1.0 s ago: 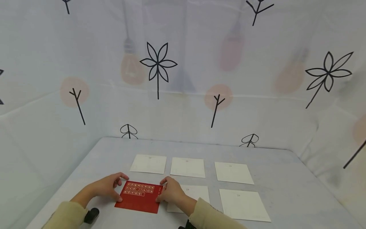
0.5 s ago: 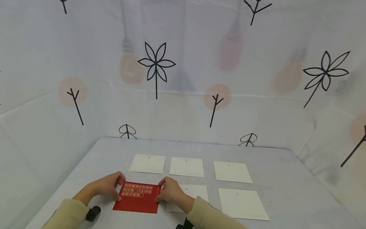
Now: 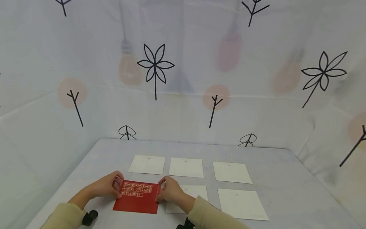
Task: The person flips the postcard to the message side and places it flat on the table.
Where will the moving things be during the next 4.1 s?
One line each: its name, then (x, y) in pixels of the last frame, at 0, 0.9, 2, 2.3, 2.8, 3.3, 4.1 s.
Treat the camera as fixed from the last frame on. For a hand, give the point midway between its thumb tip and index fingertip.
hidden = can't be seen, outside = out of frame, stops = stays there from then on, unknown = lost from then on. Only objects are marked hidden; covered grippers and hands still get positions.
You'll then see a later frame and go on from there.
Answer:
red postcard with white back: (137, 197) (137, 179) (136, 178) (137, 181) (137, 187) (137, 191) (138, 192)
left hand: (127, 189) (123, 181) (121, 179) (123, 179) (122, 186) (124, 188) (124, 190)
right hand: (161, 194) (160, 181) (161, 178) (162, 180) (162, 184) (163, 188) (162, 189)

